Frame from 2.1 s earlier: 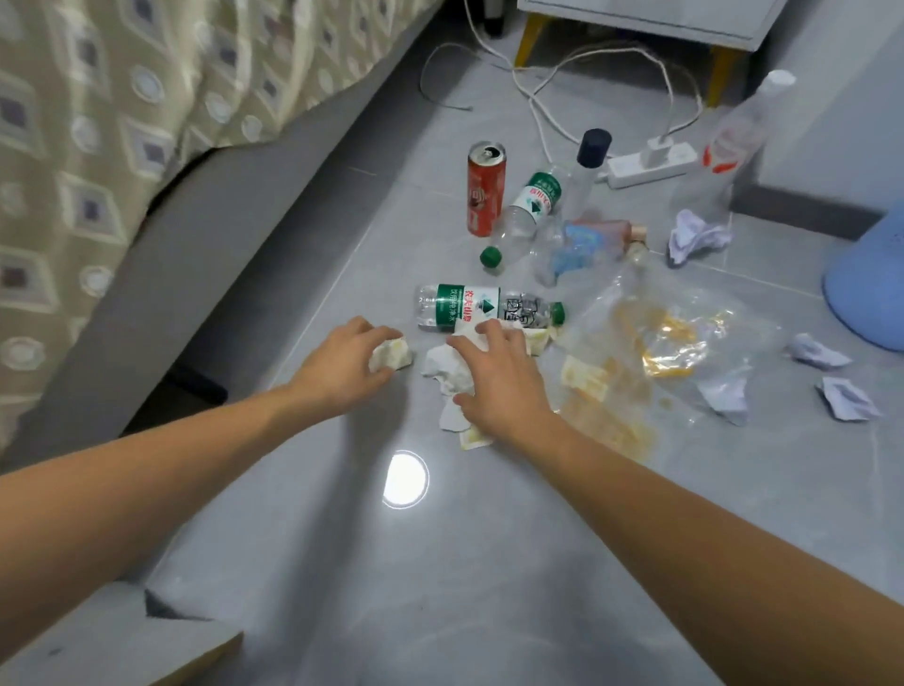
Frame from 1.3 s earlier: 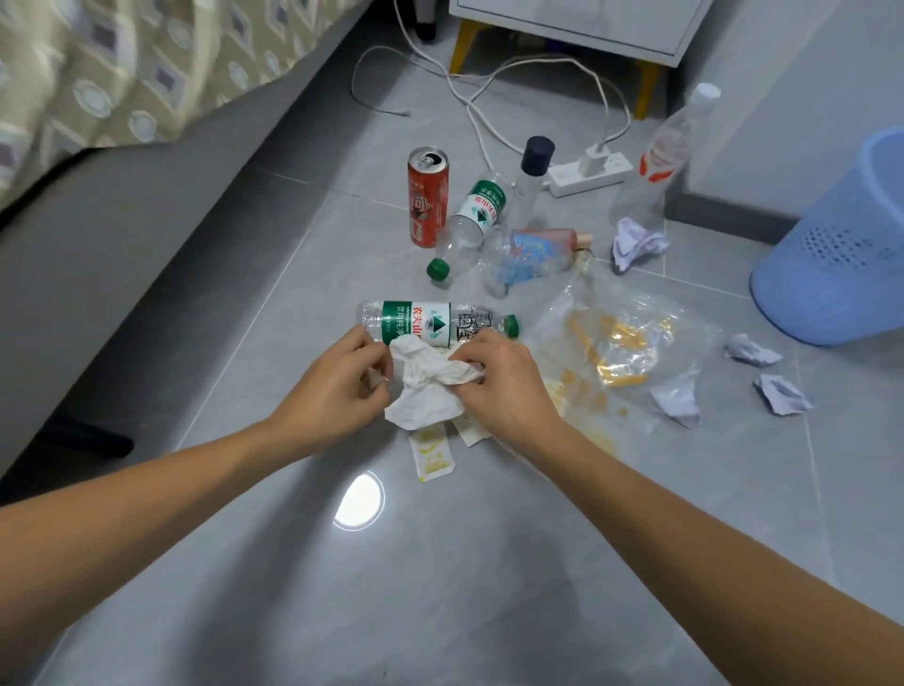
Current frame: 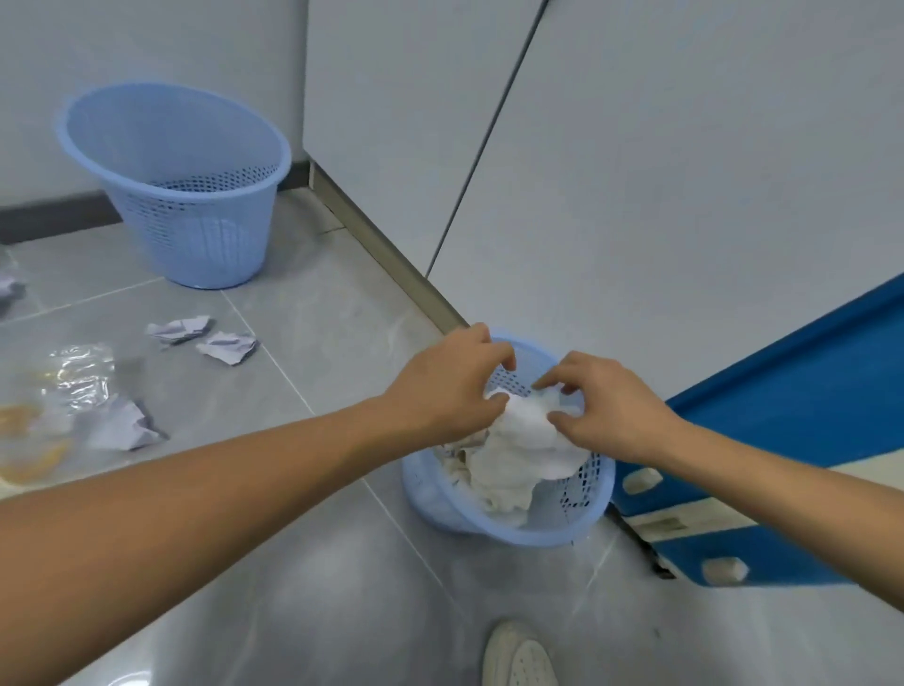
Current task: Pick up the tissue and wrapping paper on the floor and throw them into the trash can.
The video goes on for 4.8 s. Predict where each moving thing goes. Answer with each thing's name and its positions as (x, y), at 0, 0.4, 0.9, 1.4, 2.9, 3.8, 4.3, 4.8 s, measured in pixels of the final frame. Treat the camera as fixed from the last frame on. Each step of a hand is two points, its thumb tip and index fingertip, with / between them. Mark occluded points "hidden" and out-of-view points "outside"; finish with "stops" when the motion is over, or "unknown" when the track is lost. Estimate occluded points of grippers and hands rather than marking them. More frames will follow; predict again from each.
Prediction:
crumpled white tissue: (530, 438) (524, 421) (524, 421) (524, 421) (524, 421) hidden hidden hidden
sauce-stained clear plastic wrapping: (49, 417) (49, 417) (49, 417) (49, 417) (49, 417) (32, 502) (8, 468) outside
left hand: (508, 390)/(513, 361) (68, 407)/(76, 393) outside outside (245, 365)/(237, 348) outside outside outside
right hand: (544, 414)/(535, 390) (198, 425)/(172, 419) outside outside (357, 393)/(335, 383) (122, 472)/(114, 462) (114, 435)/(91, 420) (15, 499)/outside

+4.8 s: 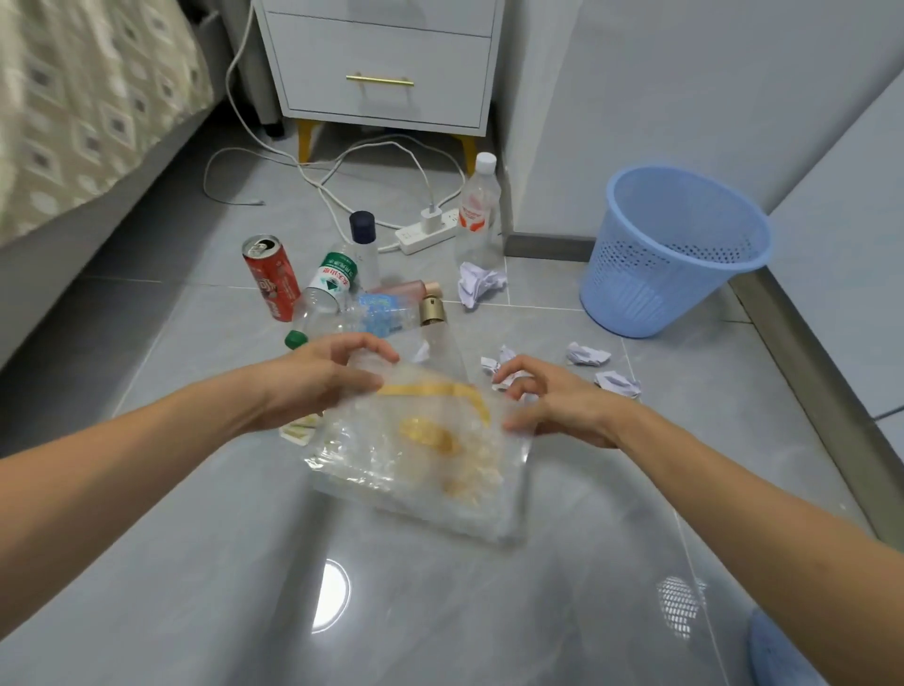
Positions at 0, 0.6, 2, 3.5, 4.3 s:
sauce-stained clear plastic wrapping: (424, 446) (436, 363) (496, 370) (900, 658) outside
left hand: (392, 386)/(400, 367) (403, 371)/(406, 371) (474, 328)/(472, 320) (834, 667)/(838, 650) outside
right hand: (504, 426)/(496, 391) (460, 359)/(456, 352) (556, 349)/(560, 347) outside/(862, 633) outside

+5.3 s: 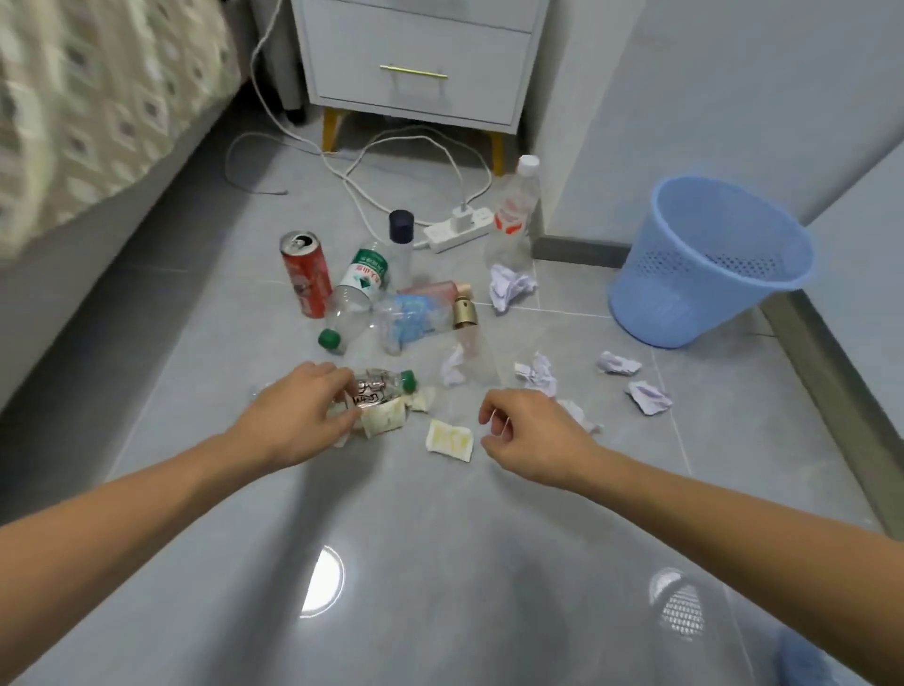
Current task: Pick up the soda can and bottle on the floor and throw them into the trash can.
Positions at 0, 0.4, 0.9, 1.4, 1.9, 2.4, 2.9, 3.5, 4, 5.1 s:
red soda can: (307, 274) (307, 274) (307, 274) (307, 274) (307, 274) (307, 274) (318, 265) (385, 93) (709, 92) (675, 266)
frosted bottle with dark cap: (400, 249) (400, 249) (400, 249) (400, 249) (400, 249) (400, 249) (393, 243) (449, 125) (803, 126) (722, 253)
left hand: (361, 411)/(348, 404) (273, 428)/(268, 404) (332, 394)/(327, 374) (315, 393)/(297, 353) (232, 6)/(207, 0) (305, 131)/(275, 119) (324, 241)/(314, 232) (398, 50)/(383, 41) (741, 66)/(717, 49) (700, 201)/(697, 191)
right hand: (487, 438)/(485, 427) (389, 413)/(382, 398) (440, 407)/(438, 391) (453, 420)/(456, 391) (438, 100)/(449, 88) (417, 141)/(416, 125) (387, 226)/(388, 216) (460, 102)/(466, 92) (823, 109)/(843, 88) (718, 196)/(722, 200)

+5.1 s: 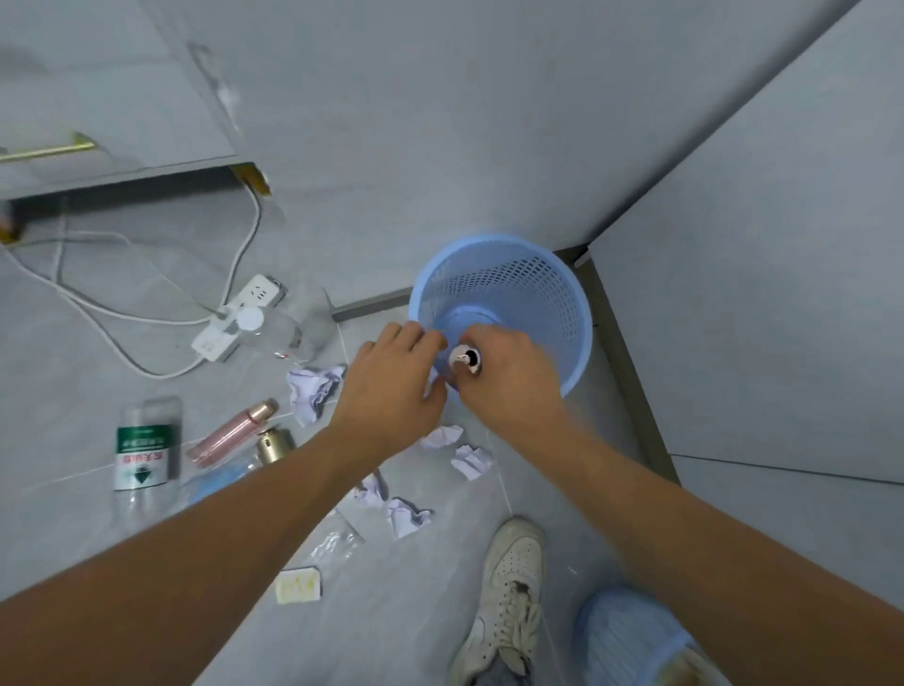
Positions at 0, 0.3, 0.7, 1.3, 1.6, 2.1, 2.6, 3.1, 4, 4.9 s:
green-capped water bottle: (144, 460) (144, 460) (144, 460) (138, 449) (98, 438) (396, 305) (451, 315) (481, 320) stops
white-capped bottle with red label: (277, 332) (277, 332) (277, 332) (254, 358) (233, 365) (522, 312) (511, 325) (526, 346) stops
green-capped water bottle with black print: (184, 598) (184, 598) (184, 598) (184, 598) (184, 598) (184, 598) (184, 598) (184, 598) (184, 598) (136, 645)
clear plastic cup with blue print: (219, 481) (219, 481) (219, 481) (219, 481) (219, 481) (219, 481) (219, 481) (219, 481) (219, 481) (208, 498)
left hand: (436, 383)/(437, 354) (217, 425)/(218, 400) (106, 420)/(85, 388) (156, 475)/(110, 481) (95, 464)/(60, 442) (377, 346)/(354, 274) (468, 329)/(457, 303) (466, 324)/(452, 282) (114, 652)/(109, 631) (196, 590)/(195, 563)
right hand: (459, 359)/(468, 353) (291, 402)/(296, 386) (224, 341)/(225, 291) (213, 369)/(226, 351) (192, 375)/(206, 355) (525, 316)/(550, 289) (513, 319)/(518, 303) (534, 334)/(541, 298) (206, 548)/(210, 526) (198, 537)/(152, 482)

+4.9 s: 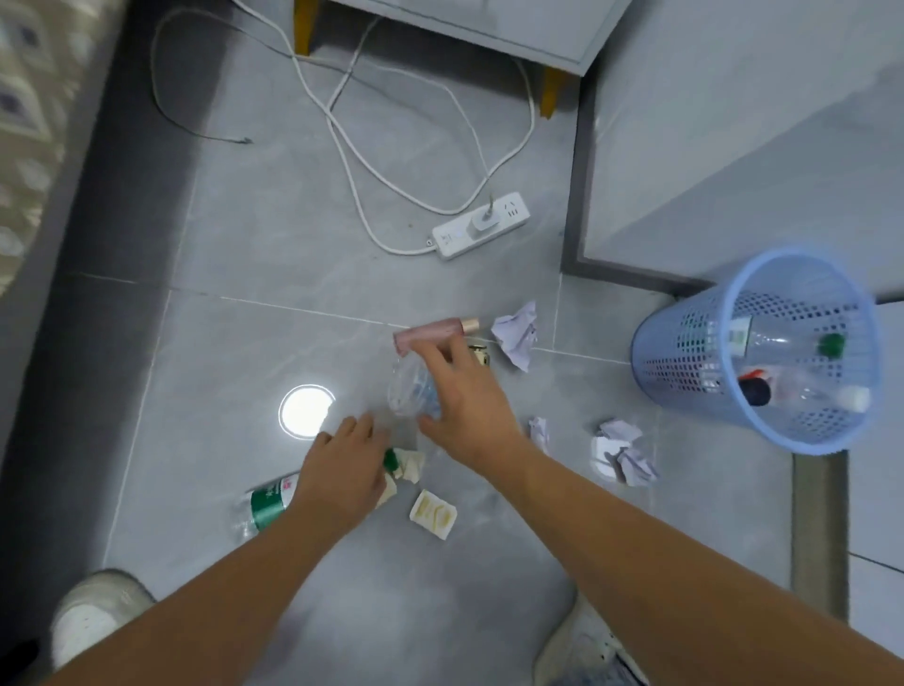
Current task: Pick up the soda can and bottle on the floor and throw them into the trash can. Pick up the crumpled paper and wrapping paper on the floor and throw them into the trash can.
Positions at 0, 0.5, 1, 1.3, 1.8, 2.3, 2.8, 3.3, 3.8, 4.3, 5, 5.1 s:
green-capped water bottle with black print: (299, 494) (297, 502) (402, 476) (809, 328) outside (751, 329) (736, 332) stops
clear plastic cup with blue print: (417, 386) (414, 419) (519, 416) (791, 360) (866, 326) (740, 335) (771, 343) stops
twisted crumpled white paper: (538, 433) (538, 433) (538, 433) (538, 433) (538, 433) (538, 433) (538, 433) (538, 433) (538, 433) (541, 468) outside outside
folded crumpled white paper: (558, 489) (558, 489) (558, 489) (558, 489) (558, 489) (558, 489) (558, 489) (558, 489) (558, 489) (565, 499) outside outside
left hand: (384, 469)/(383, 443) (386, 478)/(380, 452) (444, 484)/(403, 467) outside/(874, 293) outside (770, 322)/(768, 313) (794, 331)/(791, 299) (555, 455)/(539, 398) (490, 486)/(505, 444) (541, 477)/(548, 464) outside outside
right hand: (421, 421)/(409, 347) (418, 457)/(410, 387) (521, 469)/(569, 347) (844, 398)/outside (901, 346)/outside (762, 358)/(822, 304) (805, 374)/(842, 321) (612, 501)/(630, 461) (541, 514)/(565, 478) (576, 522)/(589, 503) outside outside

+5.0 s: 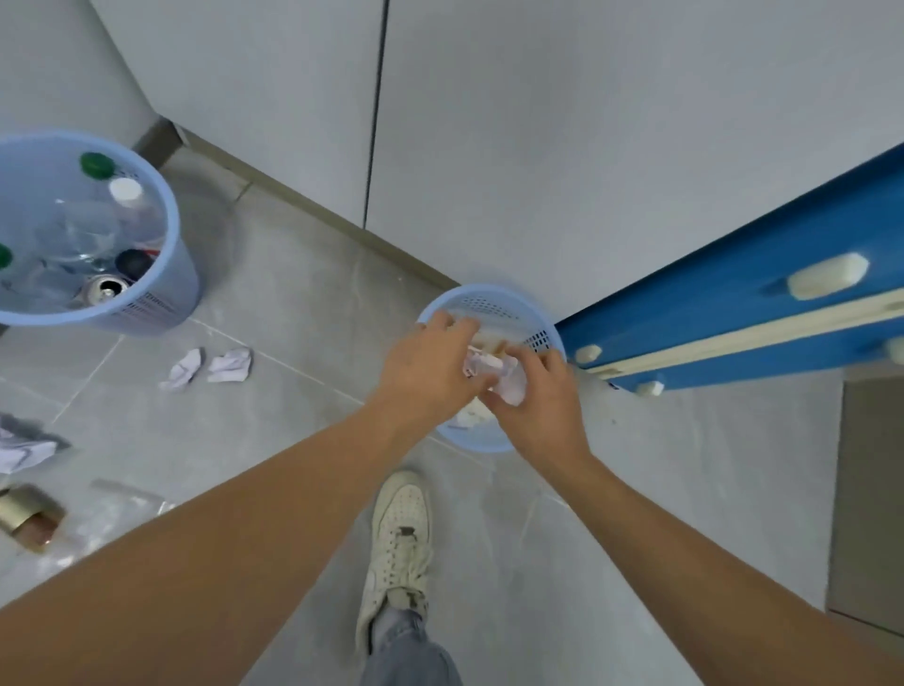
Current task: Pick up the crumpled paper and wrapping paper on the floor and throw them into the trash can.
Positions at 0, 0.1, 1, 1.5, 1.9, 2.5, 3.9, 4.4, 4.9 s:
twisted crumpled white paper: (482, 362) (483, 394) hidden hidden hidden hidden hidden hidden hidden
folded crumpled white paper: (510, 380) (510, 402) (510, 402) (510, 402) (510, 402) (510, 402) hidden hidden hidden
small crumpled white paper: (181, 369) (181, 369) (192, 363) (264, 365) (452, 363) hidden hidden hidden hidden
small crumpled white paper: (229, 365) (229, 365) (224, 375) (294, 389) (501, 391) hidden hidden hidden hidden
bunch of stained paper wrappers: hidden hidden hidden hidden hidden hidden (144, 637) (110, 651) (351, 393)
square yellow-stained wrapper: (174, 586) (174, 586) (174, 586) (174, 586) hidden hidden (105, 617) (95, 633) (430, 390)
left hand: (498, 368)/(480, 320) (481, 377)/(460, 320) (196, 391)/(187, 358) (262, 375)/(260, 360) (453, 374)/(453, 347) (87, 597)/(81, 559) (114, 668)/(96, 640) (89, 675)/(59, 679) (349, 404)/(329, 386)
right hand: (483, 389)/(505, 352) (482, 407)/(511, 363) (222, 389)/(218, 366) (289, 401)/(287, 387) (488, 396)/(496, 373) (195, 539)/(191, 498) (110, 627)/(75, 610) (97, 650)/(78, 640) (425, 409)/(426, 395)

